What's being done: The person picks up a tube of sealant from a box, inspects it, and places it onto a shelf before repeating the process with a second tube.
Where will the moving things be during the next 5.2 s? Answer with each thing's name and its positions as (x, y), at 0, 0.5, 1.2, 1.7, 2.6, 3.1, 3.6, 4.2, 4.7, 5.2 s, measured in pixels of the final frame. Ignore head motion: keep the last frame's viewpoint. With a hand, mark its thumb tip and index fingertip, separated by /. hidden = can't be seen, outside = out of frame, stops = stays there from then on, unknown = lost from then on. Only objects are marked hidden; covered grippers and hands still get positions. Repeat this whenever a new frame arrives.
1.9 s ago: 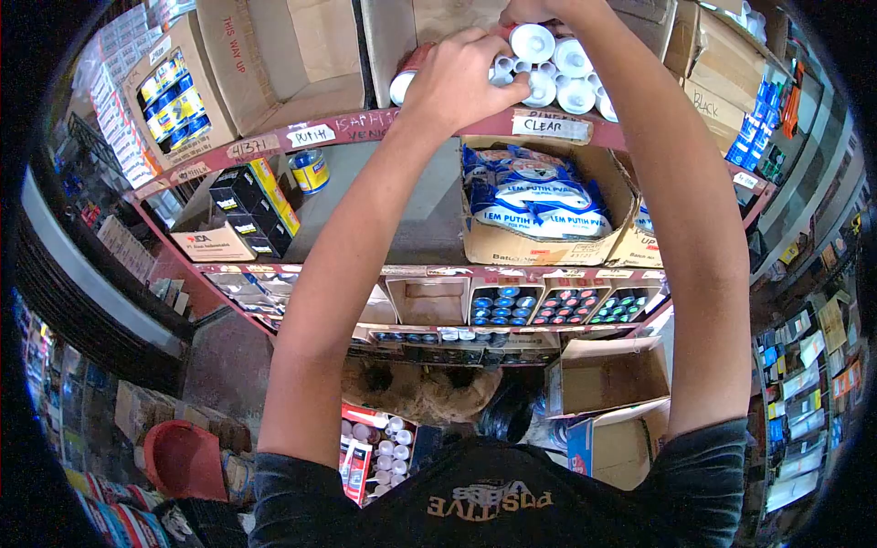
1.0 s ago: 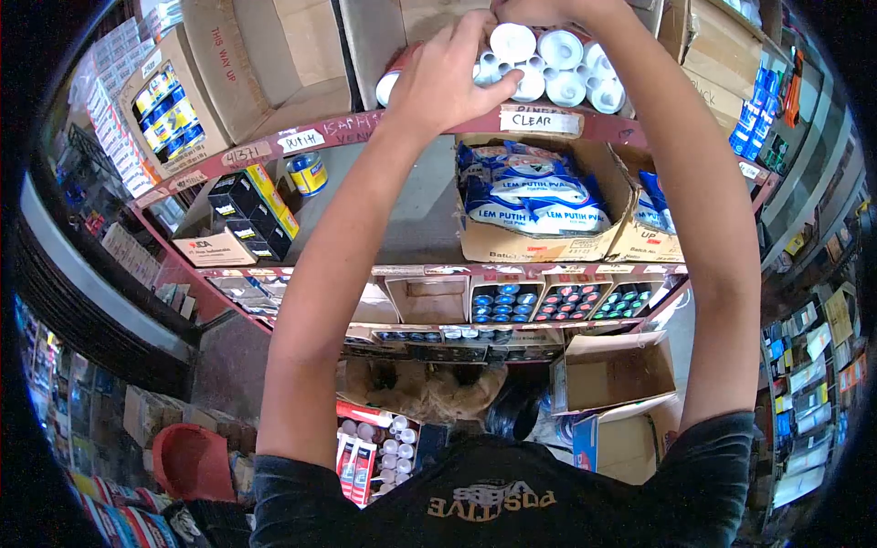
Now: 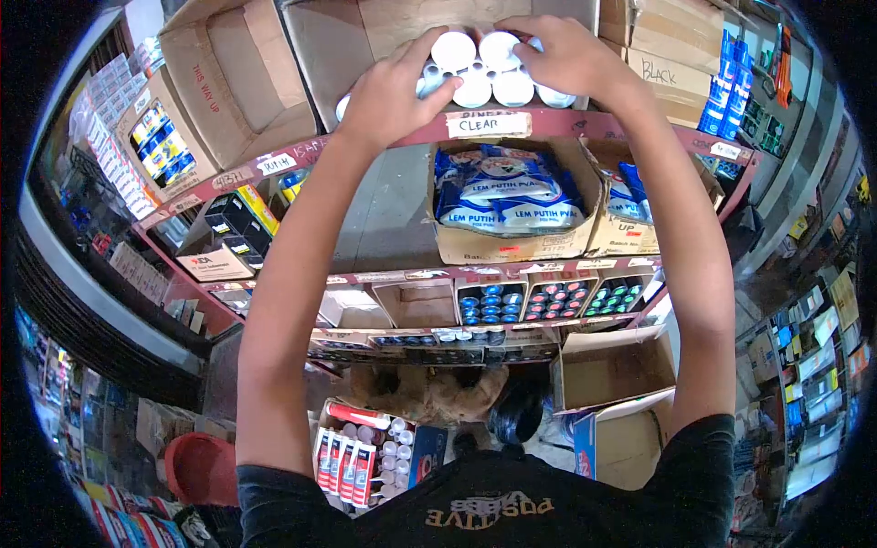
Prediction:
red and white sealant tube: (358, 416) (358, 416) (358, 416) (358, 416) (357, 415) (358, 419) (353, 447) (388, 423) (475, 407) (522, 374)
left hand: (457, 83)/(443, 34) (422, 133)/(400, 70) (353, 446)/(339, 435) (369, 497)/(366, 493) (354, 412)/(355, 410) (357, 408)/(354, 420) (343, 446)/(320, 449) (351, 432)/(351, 429) (481, 427)/(429, 387) (478, 399)/(459, 372)
right hand: (519, 43)/(501, 25) (528, 56)/(501, 32) (412, 299)/(398, 288) (394, 435)/(388, 432) (382, 421)/(384, 422) (383, 427)/(385, 427) (389, 433)/(392, 430) (437, 412)/(433, 409) (508, 387)/(485, 382) (567, 365)/(569, 333)

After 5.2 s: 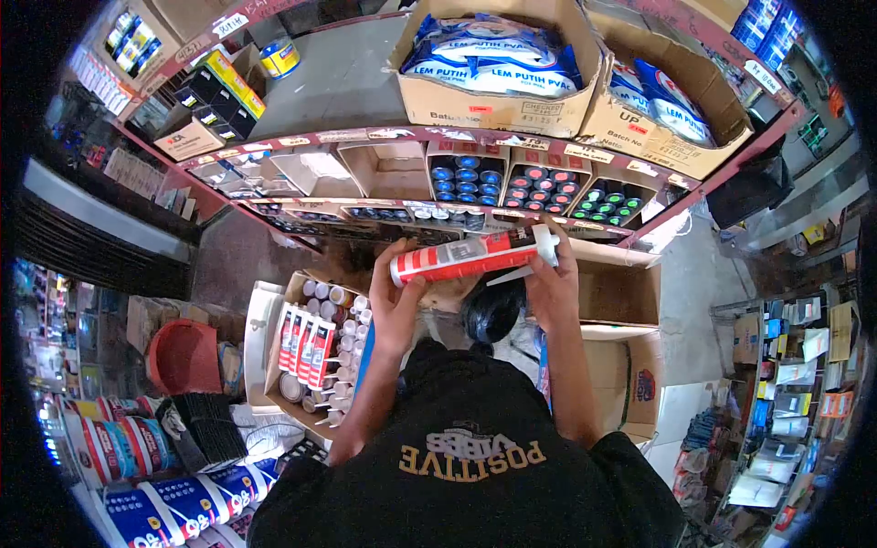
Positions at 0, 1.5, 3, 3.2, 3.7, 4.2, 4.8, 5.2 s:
red and white sealant tube: (473, 255) hidden outside outside outside outside outside outside
left hand: (421, 277)/(404, 242) outside outside outside outside outside outside outside

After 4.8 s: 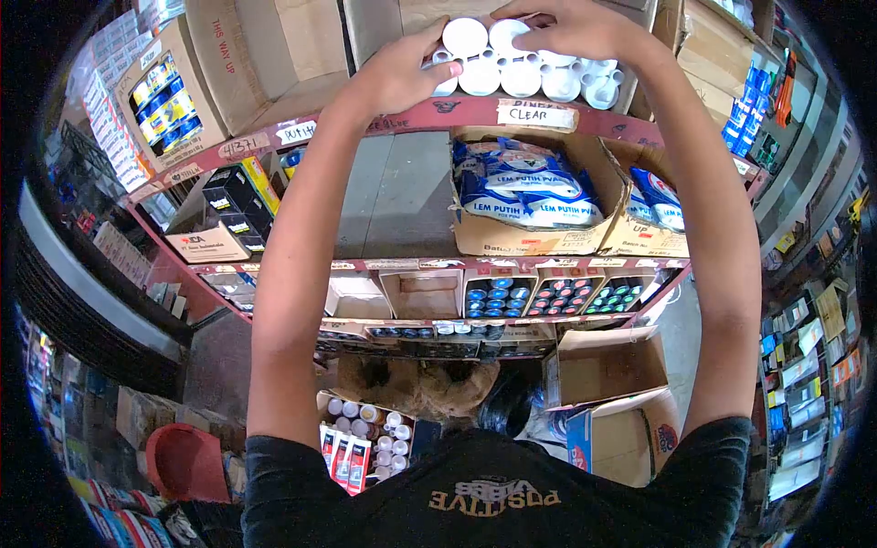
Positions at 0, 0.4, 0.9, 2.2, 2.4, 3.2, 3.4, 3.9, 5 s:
left hand: (461, 67)/(463, 32) (457, 67)/(455, 21) (459, 66)/(451, 21) (438, 139)/(410, 83) (407, 220)/(371, 176) (386, 488)/(379, 485) (369, 494)/(362, 493) (350, 499)/(348, 501) (324, 491)/(328, 486)
right hand: (521, 46)/(497, 18) (529, 60)/(496, 23) (557, 63)/(533, 25) (560, 88)/(563, 33) (567, 124)/(569, 73) (439, 421)/(428, 413) (408, 436)/(399, 429) (374, 450)/(369, 436) (367, 430)/(365, 422)

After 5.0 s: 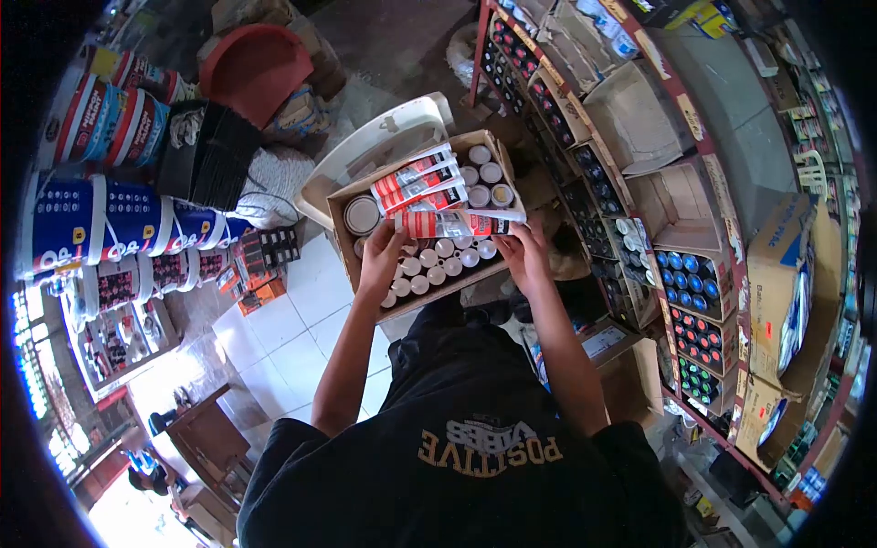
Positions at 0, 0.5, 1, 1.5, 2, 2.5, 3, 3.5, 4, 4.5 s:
red and white sealant tube: (456, 223) (577, 267) (667, 335) (691, 367) (706, 377) (751, 382) hidden hidden hidden hidden
left hand: (402, 228)/(409, 226) (508, 236)/(515, 230) (631, 285)/(624, 249) (694, 369)/(693, 328) (697, 401)/(722, 339) (734, 416)/(781, 356) unknown
right hand: (512, 226)/(515, 214) (619, 300)/(629, 274) (642, 362)/(684, 356) (653, 403)/(690, 403) (671, 442)/(688, 390) (699, 420)/(737, 384) unknown

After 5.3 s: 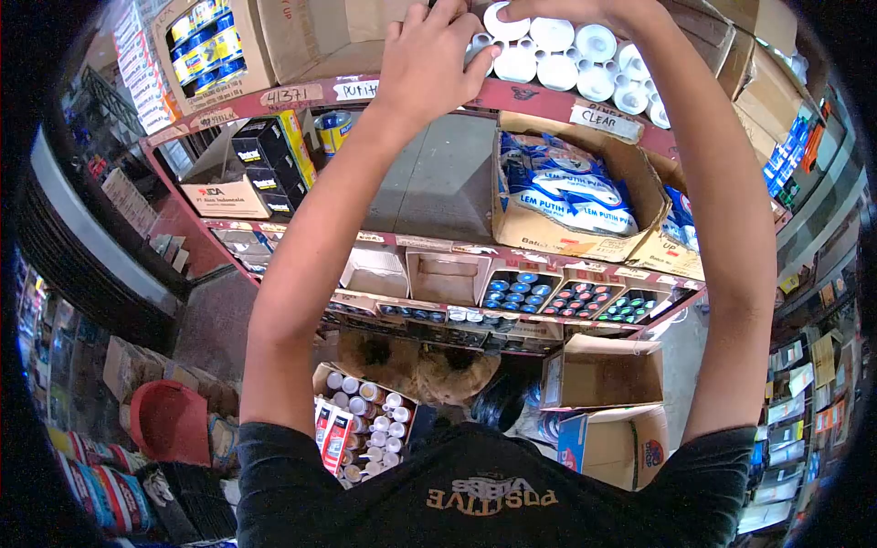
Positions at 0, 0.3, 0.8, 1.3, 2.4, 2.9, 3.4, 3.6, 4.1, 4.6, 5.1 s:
left hand: (499, 53)/(481, 32) (488, 49)/(474, 28) (488, 56)/(476, 33) (488, 52)/(470, 32) (444, 264)/(445, 228) (367, 458)/(363, 452) (371, 451)/(371, 450) (374, 421)/(374, 417) (400, 412)/(394, 394) (398, 407)/(391, 397) (380, 408)/(366, 393)
right hand: (507, 18)/outside (506, 20)/(508, 2) (508, 22)/(505, 12) (531, 33)/outside (588, 248)/(599, 206) (459, 392)/(451, 379) (400, 413)/(395, 405) (395, 408)/(394, 402) (396, 412)/(398, 393) (390, 407)/(390, 394) (389, 404)/(381, 383)

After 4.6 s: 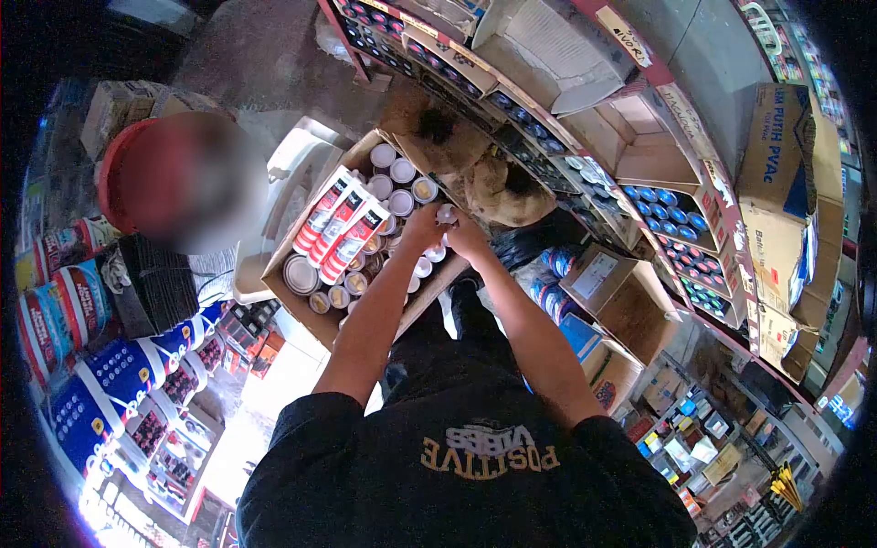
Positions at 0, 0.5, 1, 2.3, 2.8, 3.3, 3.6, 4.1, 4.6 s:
red and white sealant tube: (447, 215) (439, 224) (466, 260) (694, 424) (782, 410) hidden hidden hidden hidden
left hand: (450, 227)/(446, 207) (442, 237)/(431, 205) (469, 303)/(458, 241) (693, 402)/(741, 403) unknown
right hand: (445, 227)/(448, 206) (455, 235)/(458, 201) (452, 266)/(462, 232) (694, 447)/(699, 392) (755, 465)/(769, 396) unknown

